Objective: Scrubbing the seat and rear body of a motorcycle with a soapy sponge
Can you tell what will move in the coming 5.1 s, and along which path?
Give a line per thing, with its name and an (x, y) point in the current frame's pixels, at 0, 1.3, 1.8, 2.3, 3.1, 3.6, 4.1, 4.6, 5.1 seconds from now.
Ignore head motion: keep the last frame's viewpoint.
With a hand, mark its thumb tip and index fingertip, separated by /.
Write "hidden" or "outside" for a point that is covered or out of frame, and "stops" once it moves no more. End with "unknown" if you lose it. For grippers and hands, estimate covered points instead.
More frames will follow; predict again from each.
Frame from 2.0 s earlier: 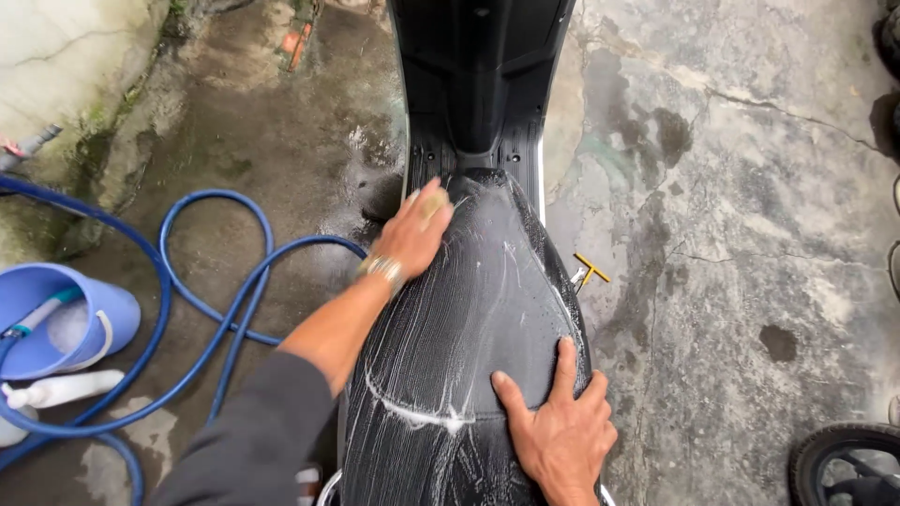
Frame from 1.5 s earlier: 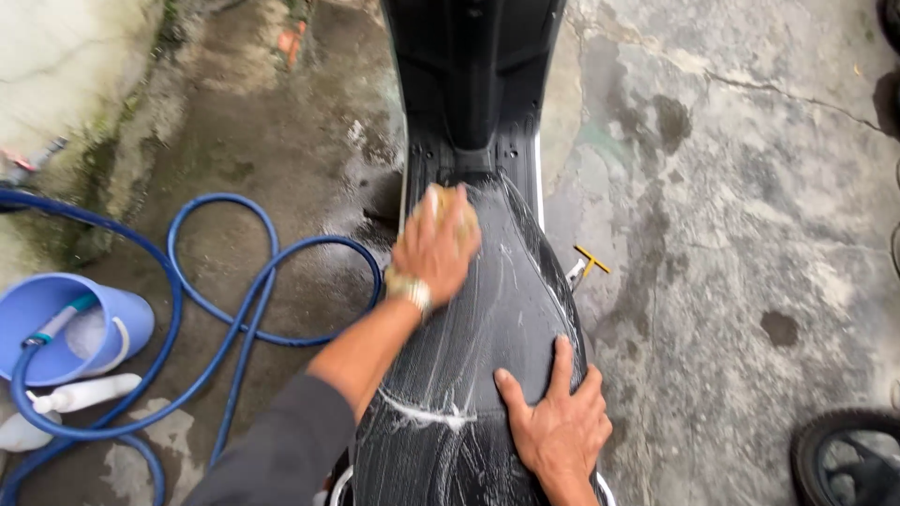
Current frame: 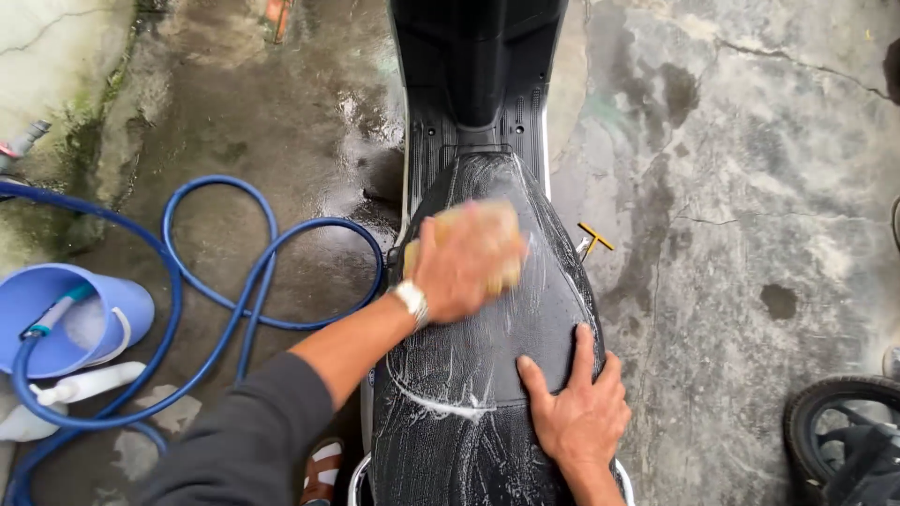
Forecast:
yellow soapy sponge: (464, 250) (380, 326) outside outside (458, 225) (435, 239) (417, 250) (390, 316) (404, 487)
left hand: (498, 263)/(503, 238) (396, 316)/(381, 281) outside/(459, 465) outside (503, 240)/(500, 198) (472, 261)/(482, 223) (465, 265)/(452, 221) (421, 313)/(410, 273) outside/(460, 454)
right hand: (521, 362)/(579, 329) (519, 359)/(579, 326) (532, 360)/(579, 331) (528, 505)/(593, 461) (519, 434)/(609, 405) (517, 425)/(606, 399) (521, 426)/(608, 401) (524, 424)/(609, 400) (521, 429)/(605, 406)

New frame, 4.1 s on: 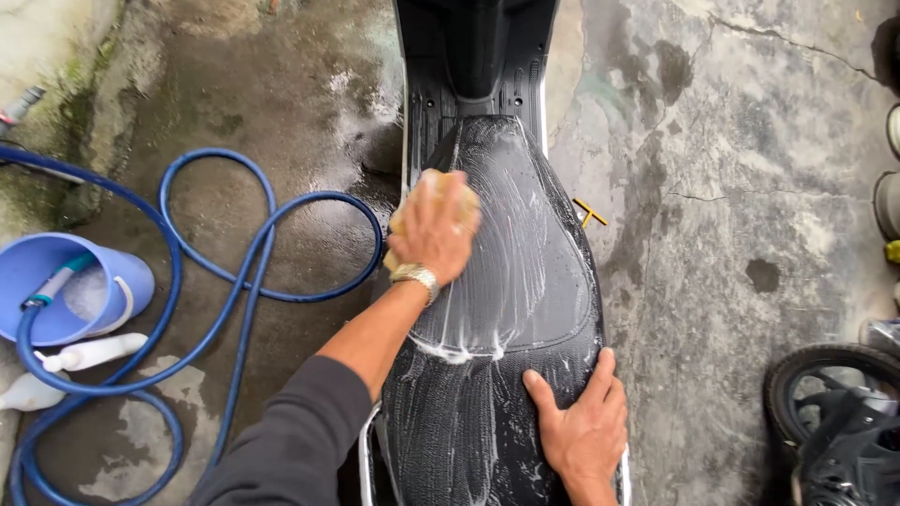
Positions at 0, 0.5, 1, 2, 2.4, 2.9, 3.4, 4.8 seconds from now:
yellow soapy sponge: (432, 215) (407, 277) (424, 430) (407, 449) (471, 225) (452, 404) outside (611, 372)
left hand: (477, 229)/(464, 188) (437, 274)/(425, 237) (480, 457)/(476, 399) (440, 455)/(414, 404) (529, 249)/(528, 211) (511, 432)/(511, 378) outside (585, 254)/(542, 211)
right hand: (531, 377)/(611, 355) (534, 375)/(612, 353) (531, 378)/(608, 358) (535, 396)/(610, 372) (537, 381)/(615, 361) (555, 378)/(612, 360) outside (606, 361)/(612, 323)

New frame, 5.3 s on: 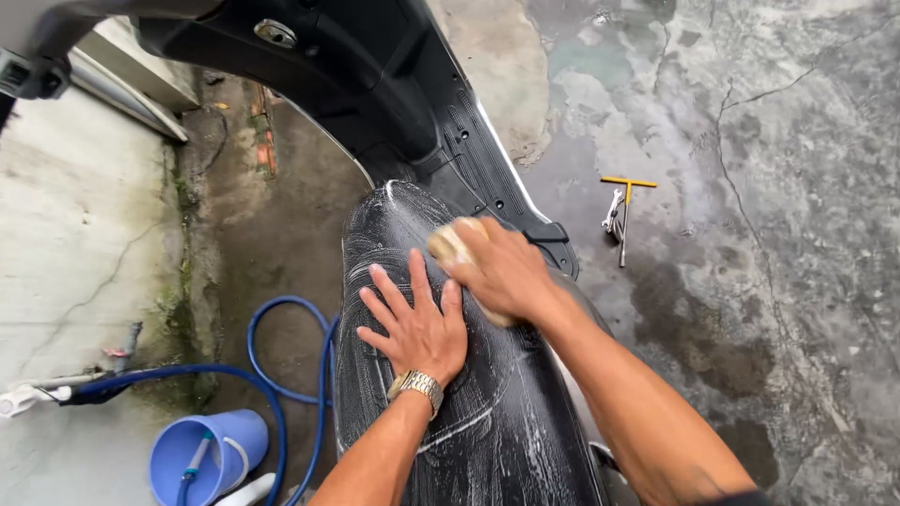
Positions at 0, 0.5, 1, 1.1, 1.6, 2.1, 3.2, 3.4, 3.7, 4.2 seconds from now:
yellow soapy sponge: (464, 261) (539, 310) (618, 378) (607, 373) (669, 481) outside (678, 485) outside outside outside
left hand: (456, 285)/(418, 255) (457, 285)/(420, 254) (461, 282)/(423, 254) (461, 280)/(422, 252) outside/(539, 430) outside outside outside outside outside
right hand: (450, 262)/(457, 225) (511, 296)/(515, 262) (595, 391)/(596, 339) (600, 384)/(609, 343) (649, 502)/(671, 459) outside/(672, 494) (674, 493)/(683, 450) outside outside outside

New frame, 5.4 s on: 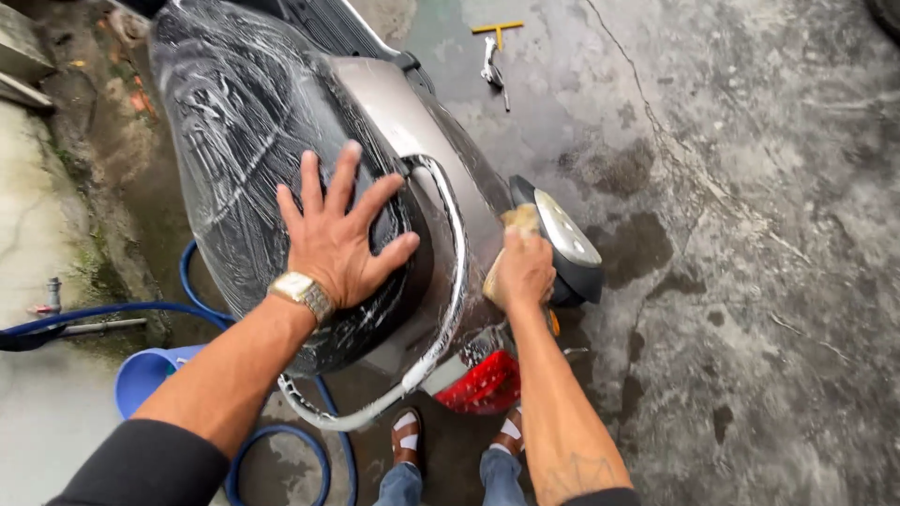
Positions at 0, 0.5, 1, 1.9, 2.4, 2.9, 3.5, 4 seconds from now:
yellow soapy sponge: (515, 245) (485, 217) (496, 196) (500, 209) (426, 232) (273, 125) (216, 154) (203, 133)
left hand: (417, 238)/(399, 181) (405, 234)/(413, 197) (398, 228)/(410, 194) (393, 221)/(407, 188) (381, 226)/(372, 160) (206, 210)/(222, 176) (221, 165)/(252, 123) (250, 162)/(224, 102)
right hand: (504, 235)/(518, 221) (476, 221)/(492, 201) (486, 185)/(502, 182) (503, 196)/(503, 194) (416, 226)/(436, 187) (261, 153)/(281, 104) (274, 192)/(278, 163) (282, 141)/(344, 129)

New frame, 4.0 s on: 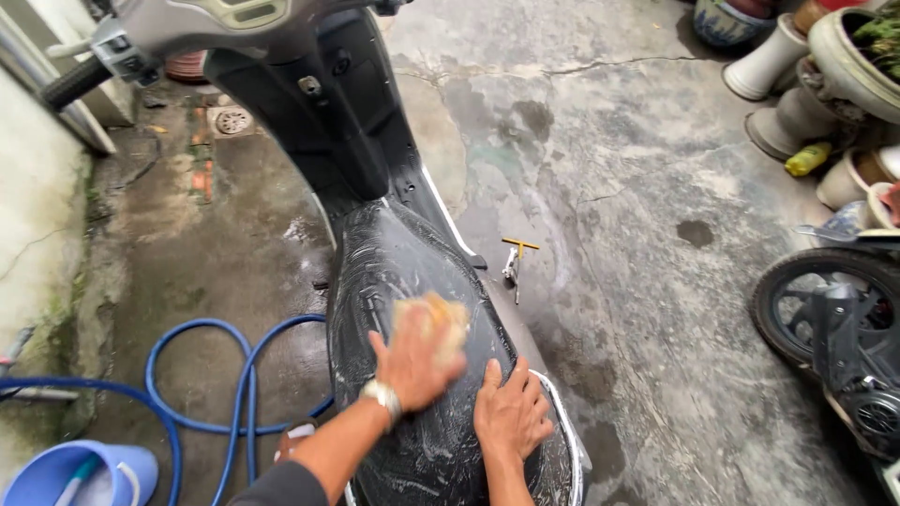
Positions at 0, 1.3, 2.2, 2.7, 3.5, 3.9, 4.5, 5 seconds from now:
yellow soapy sponge: (430, 329) (430, 236) (441, 267) (442, 241) (422, 228) (430, 231) (426, 239) (428, 227)
left hand: (464, 364)/(450, 313) (448, 267)/(455, 246) (467, 297)/(467, 271) (447, 253)/(462, 236) (433, 220)/(449, 220) (437, 224)/(456, 234) (429, 222)/(441, 228) (430, 228)/(450, 226)
right hand: (496, 361)/(523, 359) (501, 341)/(523, 354) (516, 351)/(519, 360) stops

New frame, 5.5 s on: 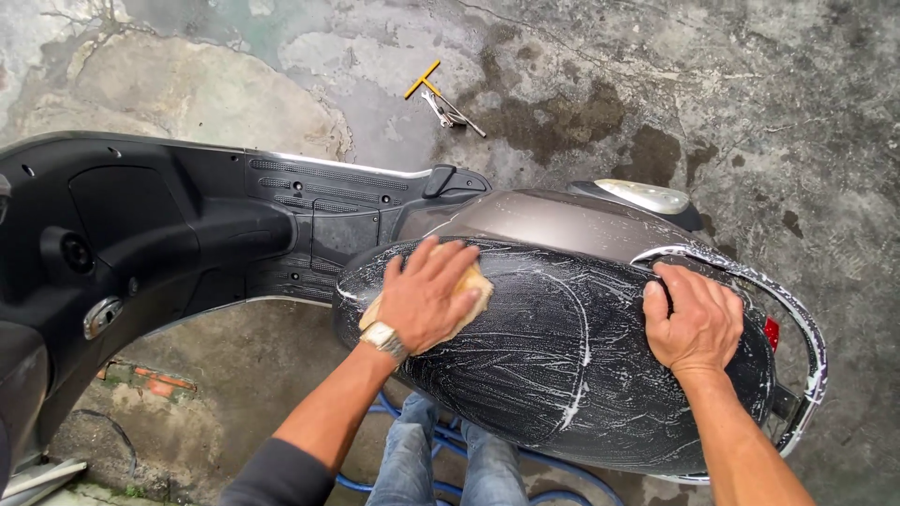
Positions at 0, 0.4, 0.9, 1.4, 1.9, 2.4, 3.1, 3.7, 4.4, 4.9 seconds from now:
yellow soapy sponge: (439, 297) (510, 271) (500, 270) (455, 274) (489, 278) (512, 291) (622, 331) (650, 315) (599, 293) (660, 316)
left hand: (474, 288)/(470, 247) (535, 236)/(523, 224) (536, 229)/(512, 231) (482, 243)/(461, 228) (515, 255)/(495, 232) (535, 263)/(515, 235) (538, 279)/(529, 255) (494, 268)/(465, 247) (488, 271)/(471, 247) (487, 272)/(471, 250)
right hand: (657, 282)/(660, 265) (652, 285)/(661, 267) (649, 285)/(658, 268) (650, 283)/(659, 266) (652, 282)/(661, 266) (650, 279)/(661, 264) (592, 313)/(608, 271) (635, 290)/(629, 254) (553, 262)/(546, 233) (629, 281)/(627, 249)

